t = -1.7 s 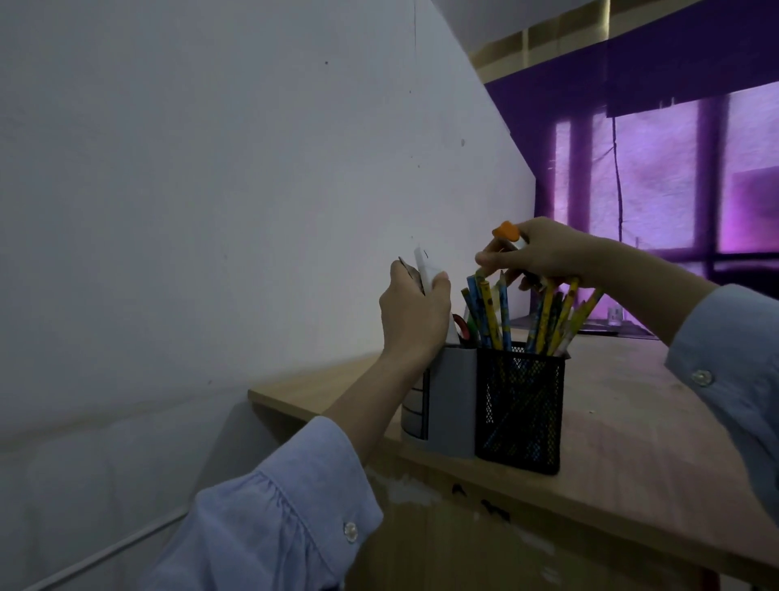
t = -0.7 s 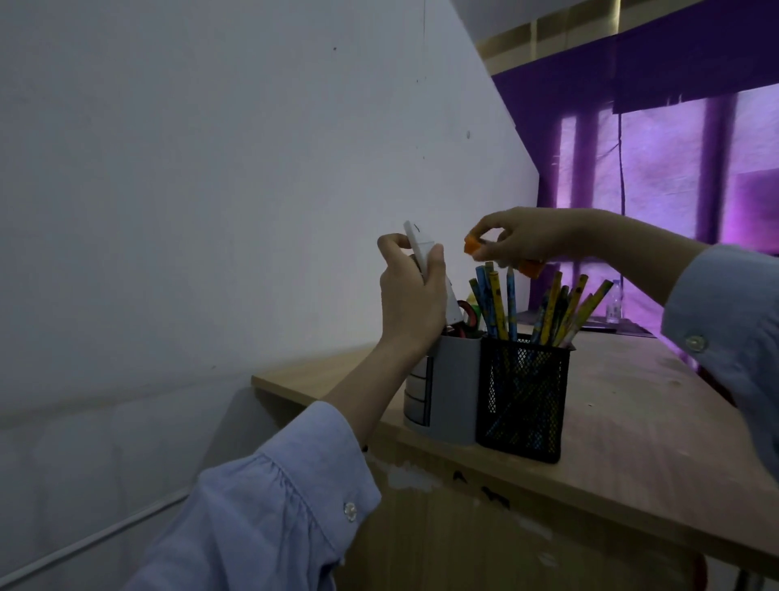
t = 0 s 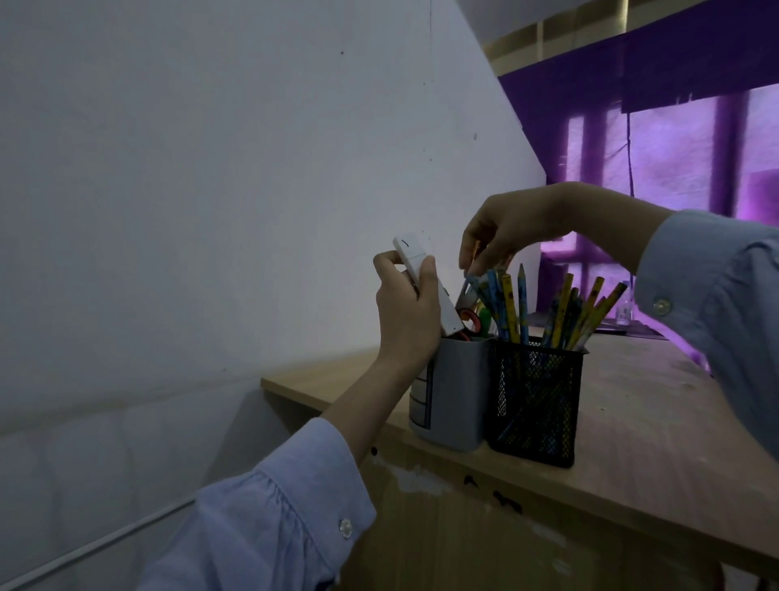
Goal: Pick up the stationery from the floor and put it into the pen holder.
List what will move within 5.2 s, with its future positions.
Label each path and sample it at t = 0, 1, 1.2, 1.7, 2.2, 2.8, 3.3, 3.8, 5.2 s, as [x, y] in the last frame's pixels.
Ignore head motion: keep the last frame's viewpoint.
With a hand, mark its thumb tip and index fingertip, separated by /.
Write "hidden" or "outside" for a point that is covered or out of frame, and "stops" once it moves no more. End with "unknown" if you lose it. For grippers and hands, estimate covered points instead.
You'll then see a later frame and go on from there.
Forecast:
white rectangular stationery case: [427, 283] [422, 279] [420, 281] [386, 254] [371, 255] [386, 255] [362, 238] [432, 288] hidden
white tube with orange ends: [476, 290] [486, 286] [483, 282] [490, 264] [485, 303] [482, 319] hidden hidden hidden
red and black scissors: [464, 320] [455, 322] [455, 323] [425, 302] [413, 302] [427, 289] [445, 240] [474, 286] [494, 295]
left hand: [427, 252]/[410, 254] [424, 254]/[403, 252] [423, 256]/[397, 251] [382, 230]/[360, 232] [365, 229]/[348, 235] [374, 230]/[363, 238] [354, 217]/[345, 225] [444, 267]/[417, 258] [196, 355]/[156, 318]
right hand: [480, 270]/[465, 271] [467, 279]/[465, 293] [459, 276]/[454, 279] [470, 247]/[476, 255] [454, 299]/[459, 306] [445, 284]/[437, 289] [466, 220]/[459, 227] [474, 256]/[482, 268] [242, 298]/[248, 282]

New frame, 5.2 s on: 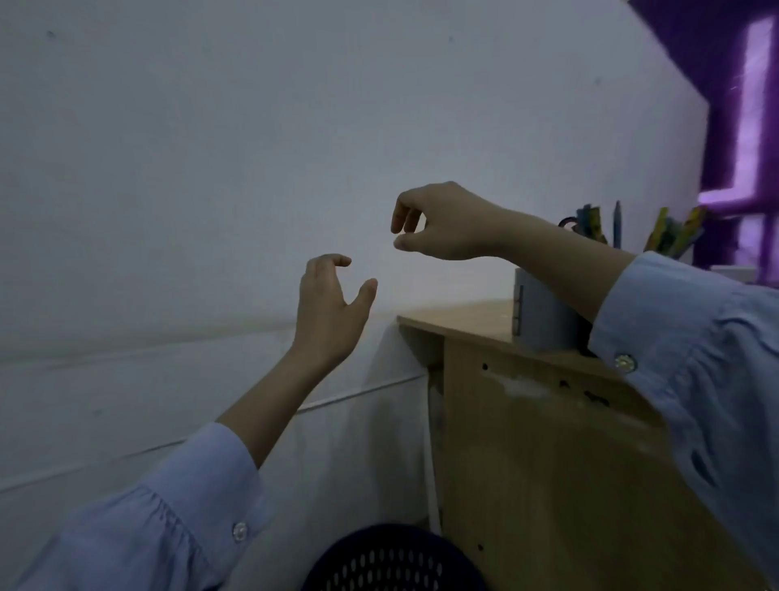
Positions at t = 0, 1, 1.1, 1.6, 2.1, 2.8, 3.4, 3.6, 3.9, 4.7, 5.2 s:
right hand: [396, 239]/[398, 231] outside outside unknown

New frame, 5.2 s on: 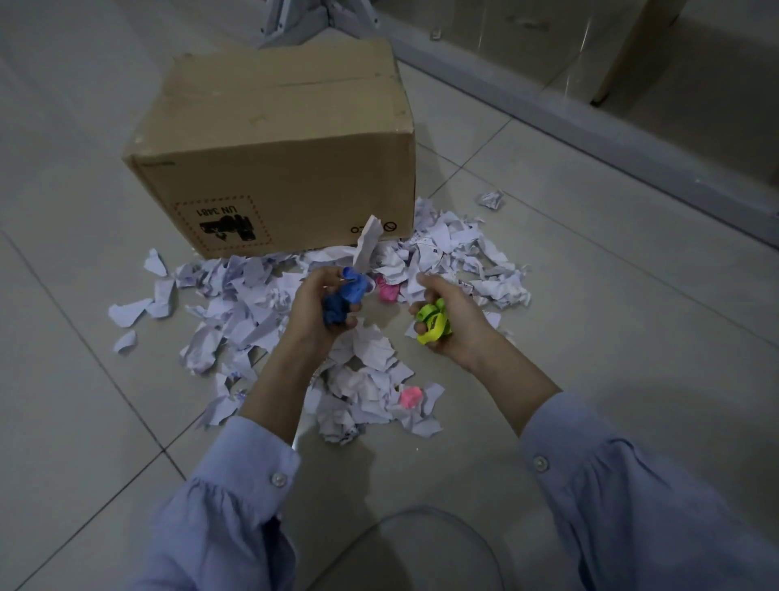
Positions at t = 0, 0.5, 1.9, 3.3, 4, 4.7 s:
light blue plastic sharpener: [353, 286] [337, 300] hidden hidden hidden hidden
right hand: [411, 280]/[422, 301] [407, 303]/[387, 277] unknown

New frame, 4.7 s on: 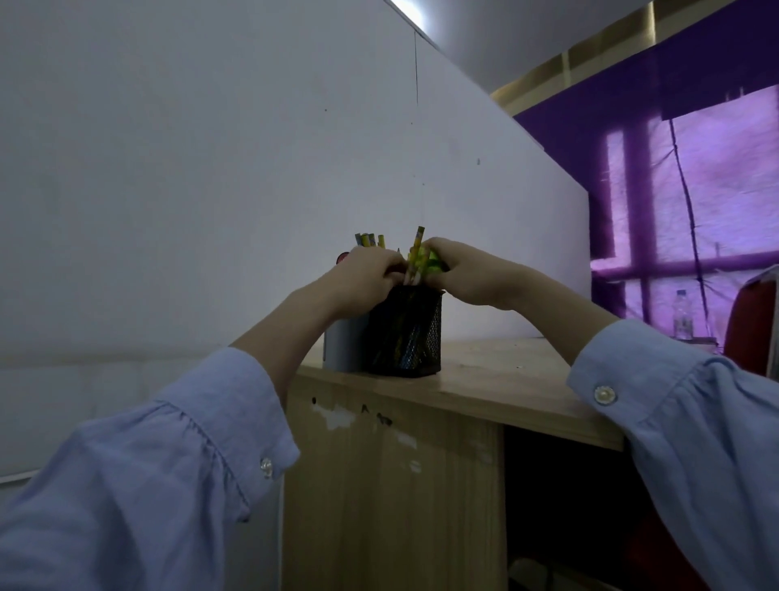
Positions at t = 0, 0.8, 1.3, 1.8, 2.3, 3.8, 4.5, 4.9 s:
green plastic sharpener: [428, 262] [422, 276] [424, 278] [425, 280] hidden [410, 304] stops
left hand: [402, 268]/[409, 272] [398, 274]/[403, 259] [426, 301]/[405, 287] [430, 299]/[412, 286] [418, 272]/[408, 264] [398, 274]/[384, 278] [395, 290]/[387, 281] [391, 302]/[386, 278]
right hand: [422, 277]/[412, 263] [427, 271]/[421, 284] [437, 283]/[418, 277] [432, 283]/[423, 282] [429, 253]/[426, 248] [424, 282]/[421, 290] [423, 297]/[411, 291] [434, 307]/[419, 291]

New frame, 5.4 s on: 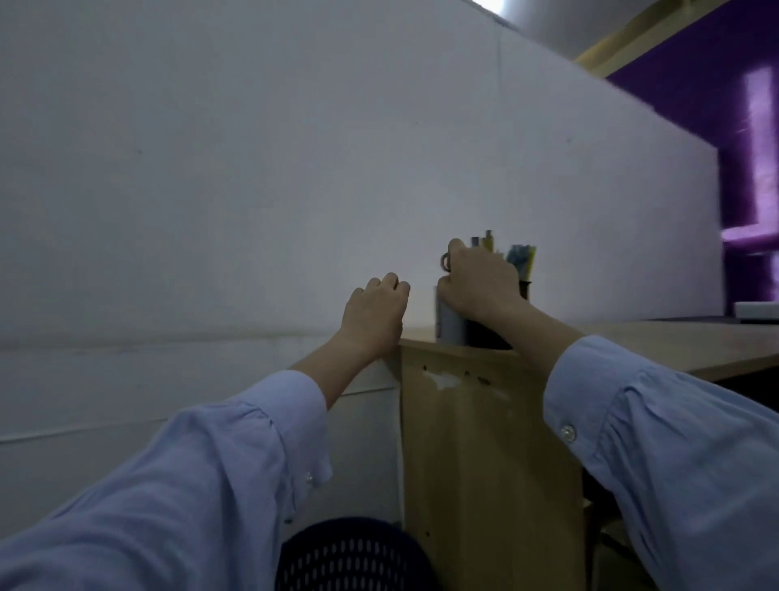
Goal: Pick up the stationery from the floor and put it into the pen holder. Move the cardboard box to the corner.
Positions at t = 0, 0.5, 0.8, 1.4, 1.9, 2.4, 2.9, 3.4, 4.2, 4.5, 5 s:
left hand: [393, 314]/[399, 293] [139, 421]/[130, 393] outside unknown
right hand: [450, 274]/[454, 265] [229, 362]/[234, 352] outside/[11, 451] outside unknown

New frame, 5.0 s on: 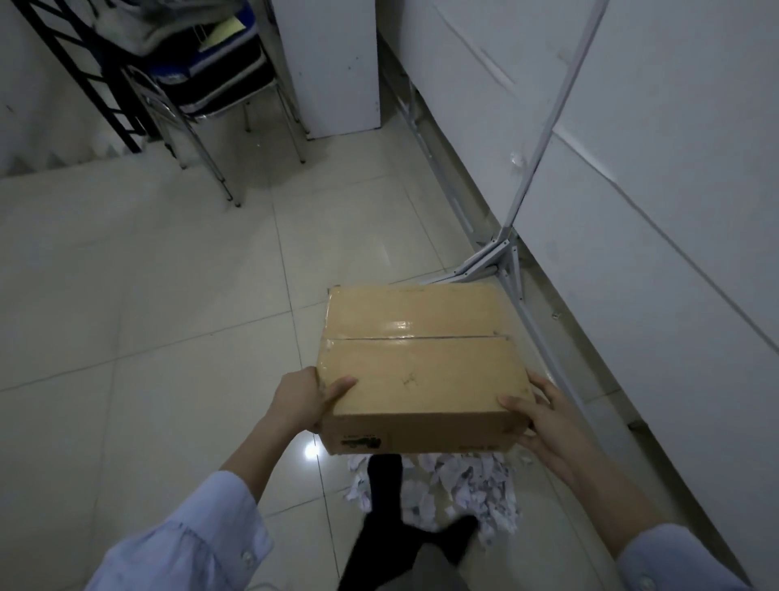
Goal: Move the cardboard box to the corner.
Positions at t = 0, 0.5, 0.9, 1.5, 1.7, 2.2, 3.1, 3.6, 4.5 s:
brown cardboard box: [421, 368] [370, 283] [324, 222] [352, 171] [359, 166] [389, 166] [431, 202] [435, 198] [428, 188]
left hand: [357, 375]/[329, 386] [319, 292]/[294, 305] [283, 230]/[259, 240] [322, 176]/[309, 188] [330, 171]/[320, 181] [363, 171]/[359, 171] [409, 204]/[400, 195] [419, 224]/[417, 222] [388, 233]/[389, 232]
right hand: [498, 396]/[512, 370] [435, 320]/[457, 306] [380, 267]/[409, 265] [385, 213]/[404, 214] [389, 212]/[406, 212] [401, 219]/[419, 226] [424, 247]/[438, 245] [424, 243]/[438, 247] [399, 262]/[407, 268]

